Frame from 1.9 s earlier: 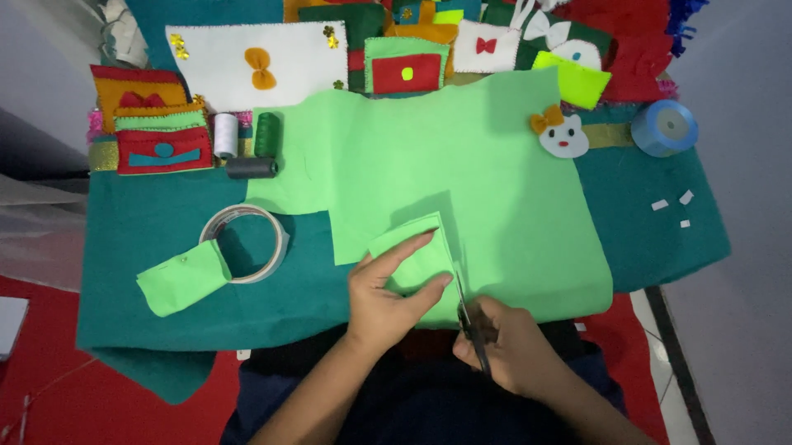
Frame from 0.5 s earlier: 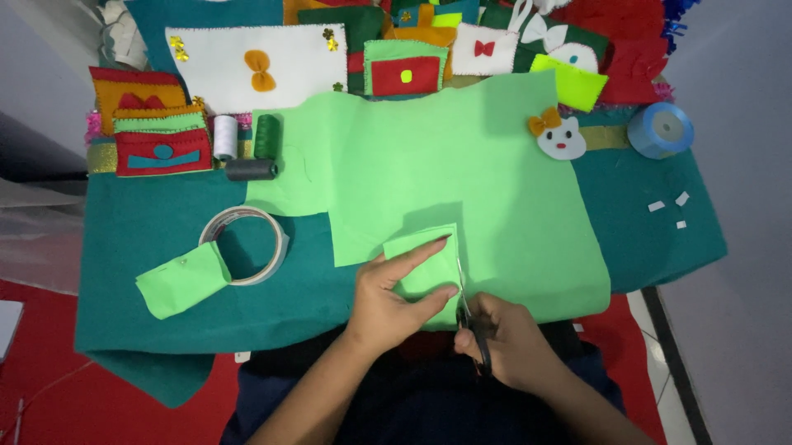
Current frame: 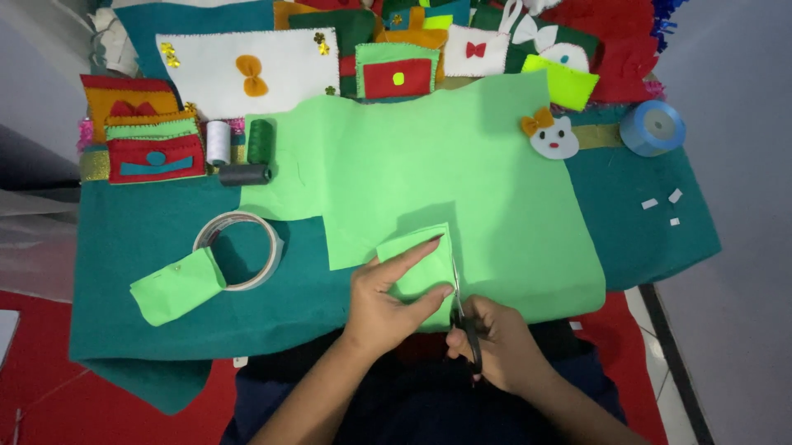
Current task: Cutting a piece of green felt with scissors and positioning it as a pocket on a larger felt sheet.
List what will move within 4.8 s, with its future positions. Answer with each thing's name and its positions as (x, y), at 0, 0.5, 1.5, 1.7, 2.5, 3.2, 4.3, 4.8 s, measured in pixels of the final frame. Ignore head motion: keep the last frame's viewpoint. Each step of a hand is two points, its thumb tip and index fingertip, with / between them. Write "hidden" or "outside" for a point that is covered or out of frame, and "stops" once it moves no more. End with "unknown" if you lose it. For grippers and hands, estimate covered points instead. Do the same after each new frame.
black-handled scissors: (462, 315) (461, 315) (460, 310) (463, 313) (463, 306) (466, 302) (491, 278) (496, 241)
left hand: (451, 290)/(436, 244) (453, 292)/(439, 246) (451, 291)/(439, 247) (453, 293)/(441, 249) (454, 293)/(443, 250) (453, 296)/(446, 252) (447, 286)/(444, 247) (434, 286)/(401, 211)
right hand: (441, 331)/(462, 335) (442, 326)/(458, 331) (439, 326)/(461, 331) (444, 324)/(457, 328) (444, 314)/(460, 322) (450, 310)/(466, 320) (470, 283)/(468, 286) (463, 264)/(491, 234)

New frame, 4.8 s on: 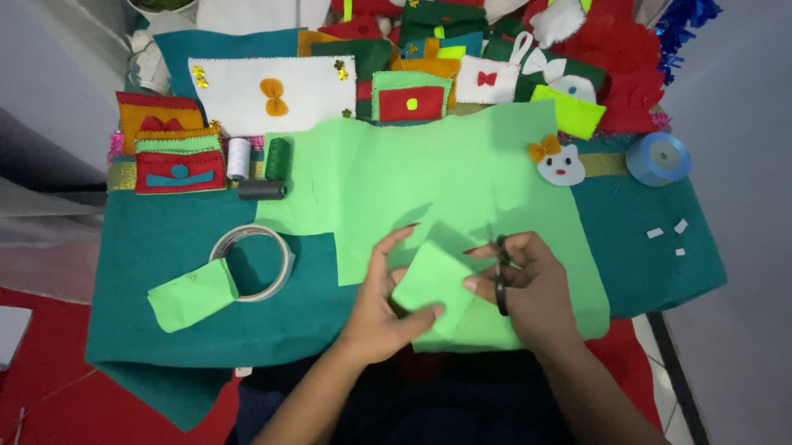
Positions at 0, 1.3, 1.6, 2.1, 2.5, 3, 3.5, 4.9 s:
black-handled scissors: (500, 263) (516, 281) (529, 280) (499, 346) (499, 347) (497, 346) (493, 344) (491, 338)
left hand: (438, 306)/(408, 231) (436, 298)/(412, 245) (453, 297)/(451, 273) (468, 303)/(451, 267) stops
right hand: (467, 285)/(496, 256) (476, 288)/(508, 269) (479, 286)/(513, 270) (467, 382)/(473, 370) (467, 381)/(476, 373) (473, 377)/(476, 372) (470, 370)/(483, 375) (472, 359)/(478, 365)

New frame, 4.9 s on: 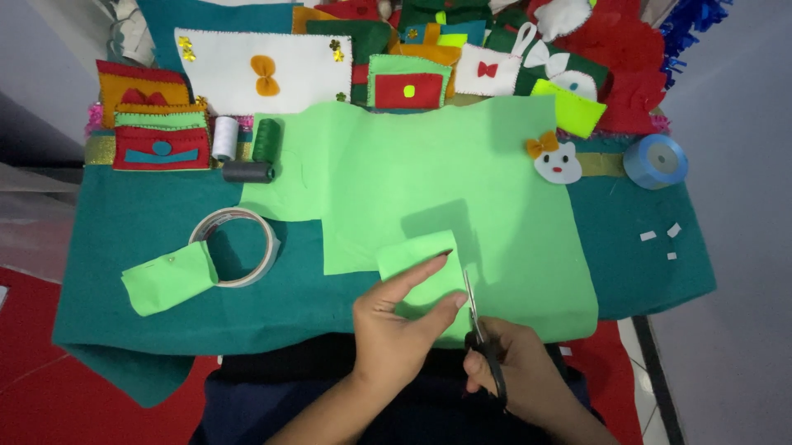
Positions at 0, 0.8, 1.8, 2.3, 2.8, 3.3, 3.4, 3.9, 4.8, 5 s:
black-handled scissors: (479, 331) (484, 326) (553, 238) stops
folded green felt square: (422, 274) (427, 278) (395, 247) (404, 250) (419, 242) (460, 279) (455, 281) (448, 294) (449, 292) (454, 291)
thin green felt scrap: (474, 272) (474, 272) (474, 272) (450, 261) (539, 256) (651, 249) stops
left hand: (463, 295)/(444, 257) (465, 301)/(450, 260) (399, 268)/(395, 230) (411, 269)/(395, 237) (419, 294)/(408, 229) (443, 286)/(454, 271) (445, 287)/(457, 274) (422, 276)/(446, 265) (425, 287)/(416, 244) (419, 295)/(454, 285)
right hand: (459, 353)/(465, 360) (463, 344)/(464, 349) (516, 280)/(515, 252) (452, 278)/(450, 264) (660, 242)/(680, 244) (493, 267)/(490, 242) (479, 265)/(483, 261) (471, 271)/(469, 272) (475, 261)/(476, 277) (479, 255)/(476, 275)

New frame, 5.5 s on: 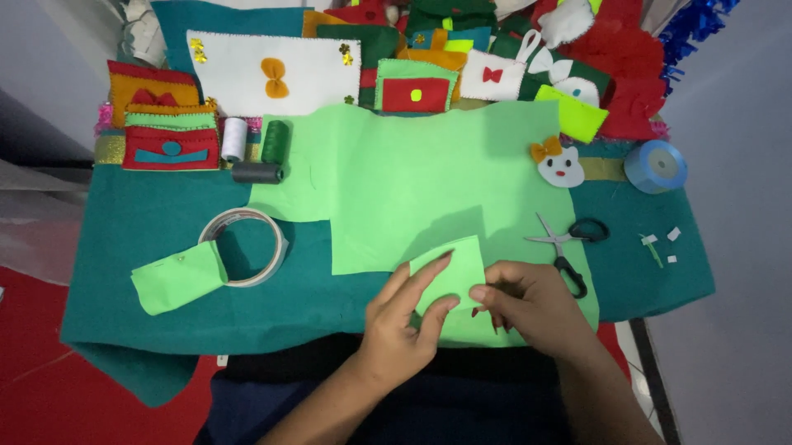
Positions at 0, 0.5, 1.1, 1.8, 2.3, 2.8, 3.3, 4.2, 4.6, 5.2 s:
folded green felt square: (448, 276) (461, 285) (453, 266) (459, 259) stops
green thread spool: (275, 142) (275, 142) (275, 142) (275, 142) (275, 142) (275, 142) (275, 150) (286, 160) stops
left hand: (451, 296)/(446, 258) (455, 304)/(458, 266) (446, 285)/(432, 260) (372, 274)/(359, 245) (301, 132)/(300, 131) (328, 189)/(330, 203) (416, 266)/(418, 275) (436, 294)/(442, 298) (450, 283)/(452, 283) (558, 182)/(553, 182)
right hand: (470, 288)/(485, 311) (479, 253)/(474, 263) (444, 277)/(452, 222) (548, 243)/(533, 212) (546, 257)/(515, 219) (525, 250)/(511, 223) (489, 274)/(471, 257) (442, 305)/(433, 305) (453, 304)/(443, 299) (532, 310)/(519, 313)

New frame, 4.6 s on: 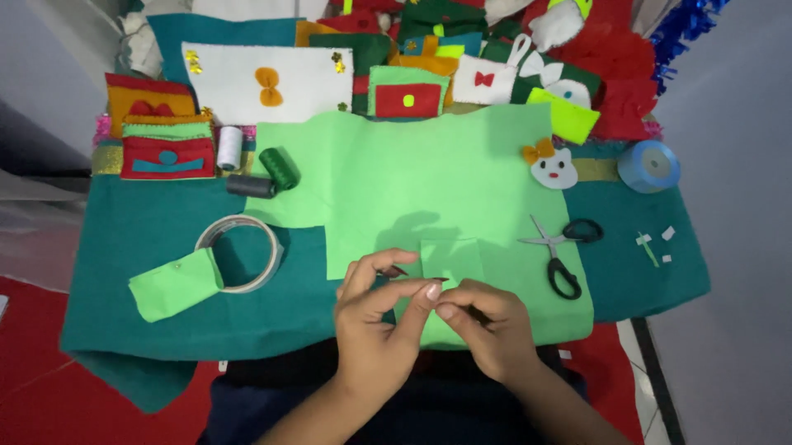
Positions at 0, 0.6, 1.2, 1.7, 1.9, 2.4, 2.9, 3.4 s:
left hand: (438, 288)/(440, 288) (547, 185)/(542, 186) (609, 205)/(599, 205) (602, 200)/(592, 194) (596, 204)/(589, 196) (612, 184)/(609, 178) (438, 230)/(446, 228) (445, 284)/(452, 279)
right hand: (444, 308)/(435, 303) (521, 313)/(508, 317) (538, 347)/(530, 331) (536, 343)/(526, 331) (537, 343)/(527, 331) (541, 336)/(531, 316) (521, 283)/(520, 279) (467, 259)/(457, 261)

